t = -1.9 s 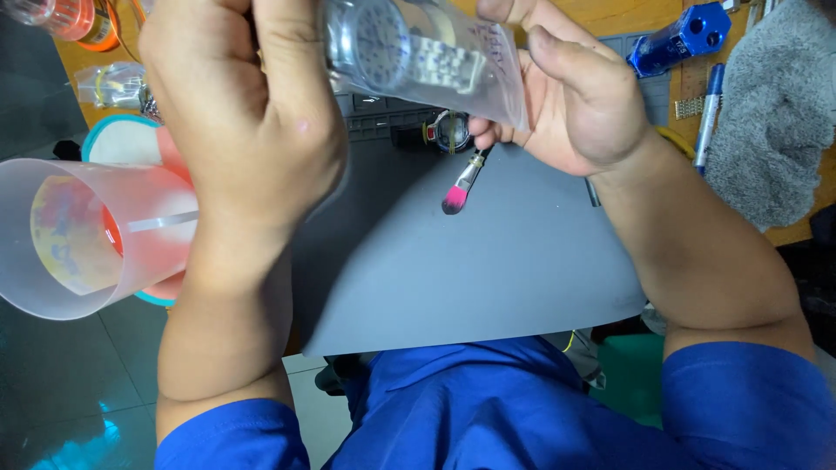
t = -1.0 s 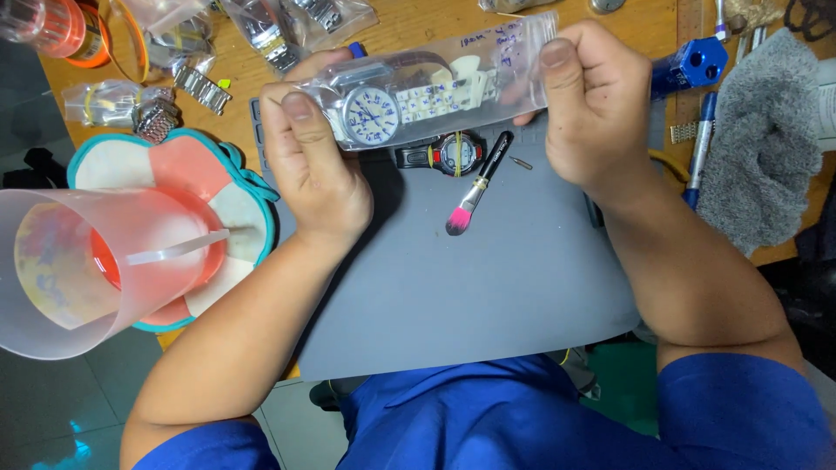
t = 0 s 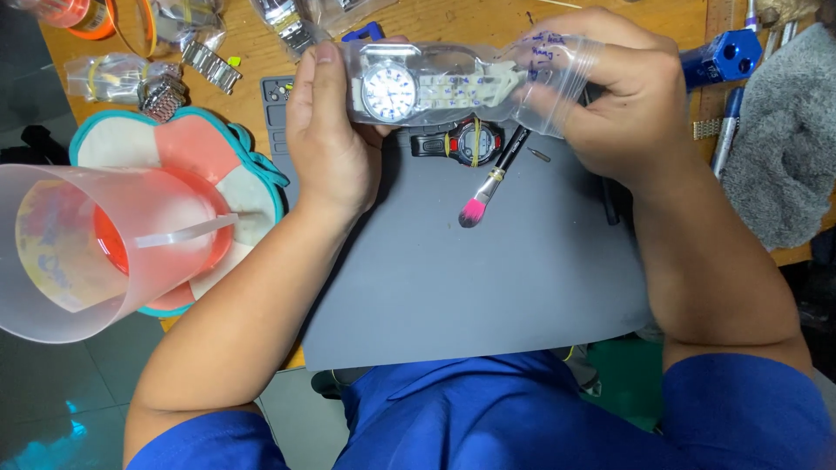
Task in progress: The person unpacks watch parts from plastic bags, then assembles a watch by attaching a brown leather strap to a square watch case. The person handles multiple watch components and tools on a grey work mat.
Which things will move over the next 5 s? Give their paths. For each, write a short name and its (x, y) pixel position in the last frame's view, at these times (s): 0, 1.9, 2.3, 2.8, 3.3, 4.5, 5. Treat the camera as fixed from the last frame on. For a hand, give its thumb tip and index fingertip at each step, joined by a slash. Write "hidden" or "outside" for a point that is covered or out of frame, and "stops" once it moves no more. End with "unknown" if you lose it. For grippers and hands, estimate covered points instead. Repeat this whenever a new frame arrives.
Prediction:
clear zip bag with blue handwriting: (464, 85) (345, 47) (425, 47) (449, 64) (456, 99) hidden hidden
white watch with patterned strap: (428, 91) (646, 24) (498, 82) (477, 77) stops
square watch with brown leather strap: (398, 55) (339, 40) (372, 34) (402, 56) (452, 106) (560, 67) (527, 91)
left hand: (329, 52)/(350, 74) (284, 38)/(266, 16) (313, 56)/(289, 17) (347, 58)/(324, 7) (370, 99)/(355, 57) outside/(363, 7) (462, 370)/(496, 323)
right hand: (515, 83)/(517, 57) outside/(678, 32) (564, 47)/(565, 50) (547, 68)/(536, 46) (518, 115)/(510, 67) (593, 54)/(602, 37) (556, 91)/(562, 69)

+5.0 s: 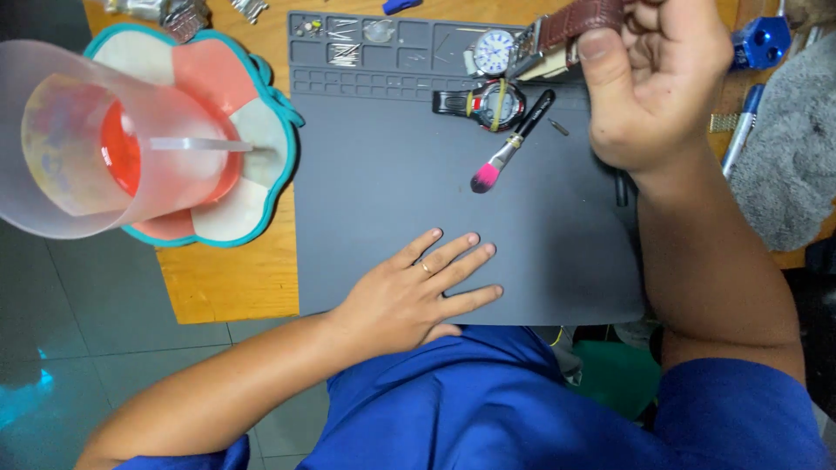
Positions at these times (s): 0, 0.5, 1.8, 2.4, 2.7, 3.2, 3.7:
square watch with brown leather strap: (564, 37) (560, 135) (503, 82) (500, 96) (504, 91) (506, 88) (514, 94)
left hand: (457, 335)/(497, 288) (467, 301)/(505, 274) (471, 101)/(472, 54) (482, 117)/(479, 68) (482, 116)/(470, 60) (481, 111)/(491, 68) (484, 125)/(492, 85)
right hand: (595, 35)/(601, 17) (588, 143)/(606, 114) (538, 88)/(534, 51) (515, 123)/(523, 65) (527, 100)/(529, 57) (535, 84)/(536, 52) (526, 88)/(524, 61)

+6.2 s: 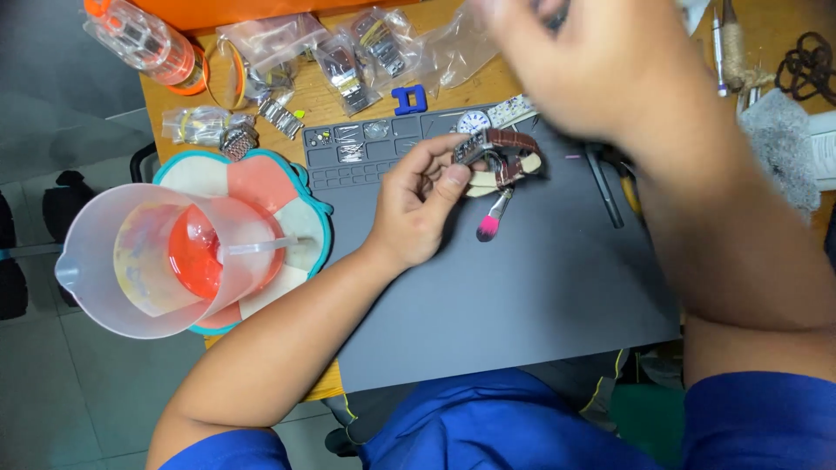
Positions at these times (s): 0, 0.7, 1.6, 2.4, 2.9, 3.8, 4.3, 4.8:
square watch with brown leather strap: (494, 154) (512, 176) (503, 175) (524, 195) (507, 213) (497, 194) (518, 174) (527, 166)
left hand: (461, 170)/(467, 140) (484, 193)/(484, 150) (455, 161)/(459, 142) (506, 210)/(519, 194) (499, 214)/(491, 217) (505, 207)/(496, 167) (497, 192)/(487, 178) (497, 197)/(488, 185)
right hand: (497, 53)/(503, 33) (531, 185)/(533, 142) (530, 198)/(529, 158) (522, 216)/(515, 179) (508, 229)/(493, 194) (527, 196)/(517, 173) (563, 169)/(547, 152) (576, 150)/(559, 138)

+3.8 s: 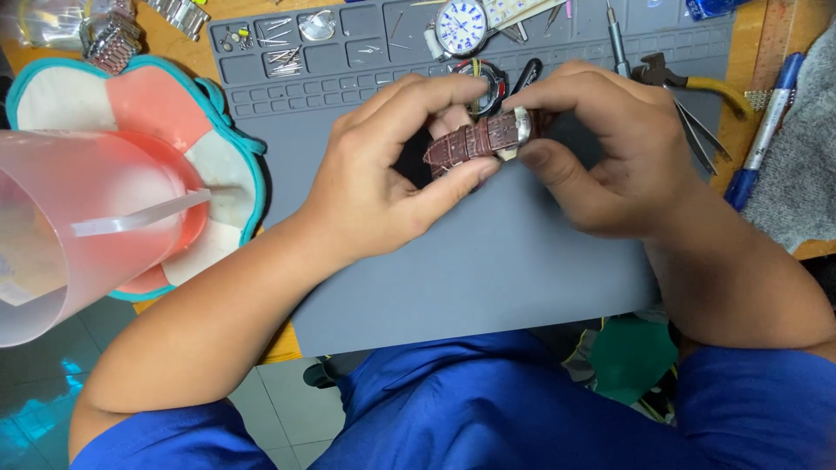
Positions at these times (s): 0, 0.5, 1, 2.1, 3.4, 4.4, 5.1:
square watch with brown leather strap: (478, 140) (510, 111) (525, 98) (472, 143) (481, 166) (483, 144) (520, 127)
left hand: (489, 161)/(479, 98) (477, 140)/(462, 117) (477, 147)/(465, 127) (492, 172)/(481, 97) (503, 186)/(500, 140) (492, 160)/(475, 138) (485, 154)/(510, 128)
right hand: (522, 145)/(511, 106) (579, 106)/(559, 73) (605, 74)/(580, 49) (535, 149)/(519, 100) (514, 165)/(514, 136) (541, 122)/(526, 97) (551, 118)/(521, 113)

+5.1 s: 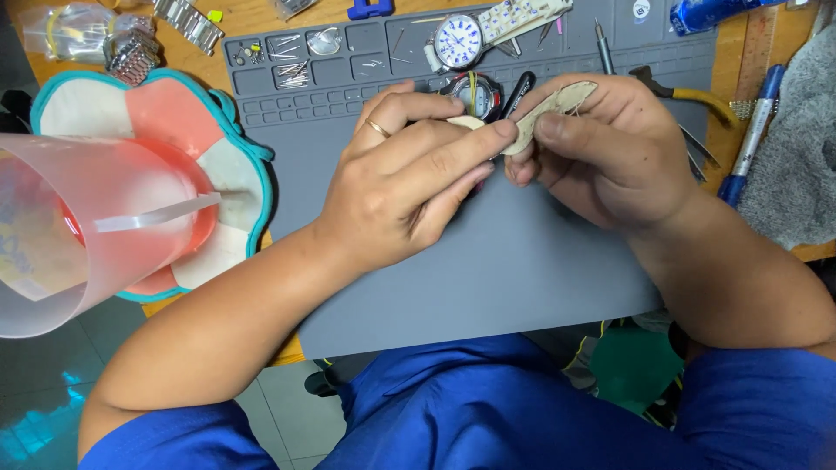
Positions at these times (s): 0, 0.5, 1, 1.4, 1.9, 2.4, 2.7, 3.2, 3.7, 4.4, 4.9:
square watch with brown leather strap: (512, 134) (505, 138) (476, 149) (471, 149) (510, 130) (498, 146) (503, 146) (504, 153) (483, 127) (457, 94) (464, 106)
translucent plastic pitcher: (89, 225) (89, 225) (89, 225) (89, 225) (89, 225) (89, 225) (71, 226) (88, 229) (536, 427) outside outside
left hand: (479, 159)/(502, 135) (479, 168)/(488, 164) (473, 168)/(462, 156) (427, 153)/(417, 137) (432, 190)/(401, 132) (202, 362)/(177, 347) (267, 243)/(142, 202) (170, 329)/(161, 363) outside outside outside
right hand: (541, 126)/(513, 122) (543, 127)/(516, 123) (506, 157)/(503, 104) (502, 164)/(510, 134) (577, 93)/(571, 78) (524, 107)/(523, 92) (528, 101)/(525, 90) (511, 131)/(501, 113) (514, 130)/(503, 97) outside (582, 34)/outside

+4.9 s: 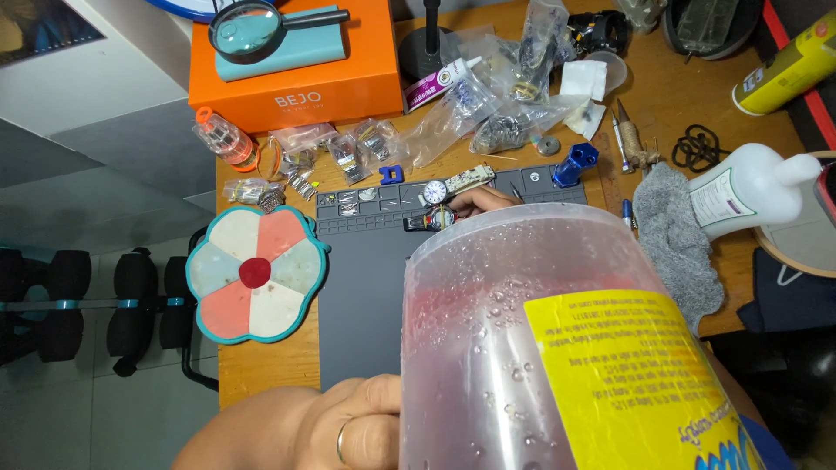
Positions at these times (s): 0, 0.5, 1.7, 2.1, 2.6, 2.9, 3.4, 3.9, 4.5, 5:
square watch with brown leather strap: (440, 219) (414, 263) (467, 241) (469, 240) (469, 240) (471, 243) (477, 244) (468, 235) (457, 233) (458, 236)
translucent plastic pitcher: (555, 350) (521, 368) (233, 285) stops
left hand: outside outside (305, 459)/(276, 451) (356, 435)/(339, 416) (400, 446)/(381, 417) (424, 362)/(438, 342) (444, 233)/(448, 211) (465, 237)/(461, 214) (456, 240)/(455, 216) (458, 238)/(458, 215)
right hand: (491, 184)/(484, 169) (463, 221)/(456, 209) (475, 222)/(470, 209) (514, 210)/(492, 207) (499, 235)/(478, 225) (486, 248)/(478, 238) (492, 253)/(490, 242) (477, 241)/(468, 236) (473, 240)/(471, 235) (468, 239)/(473, 237)

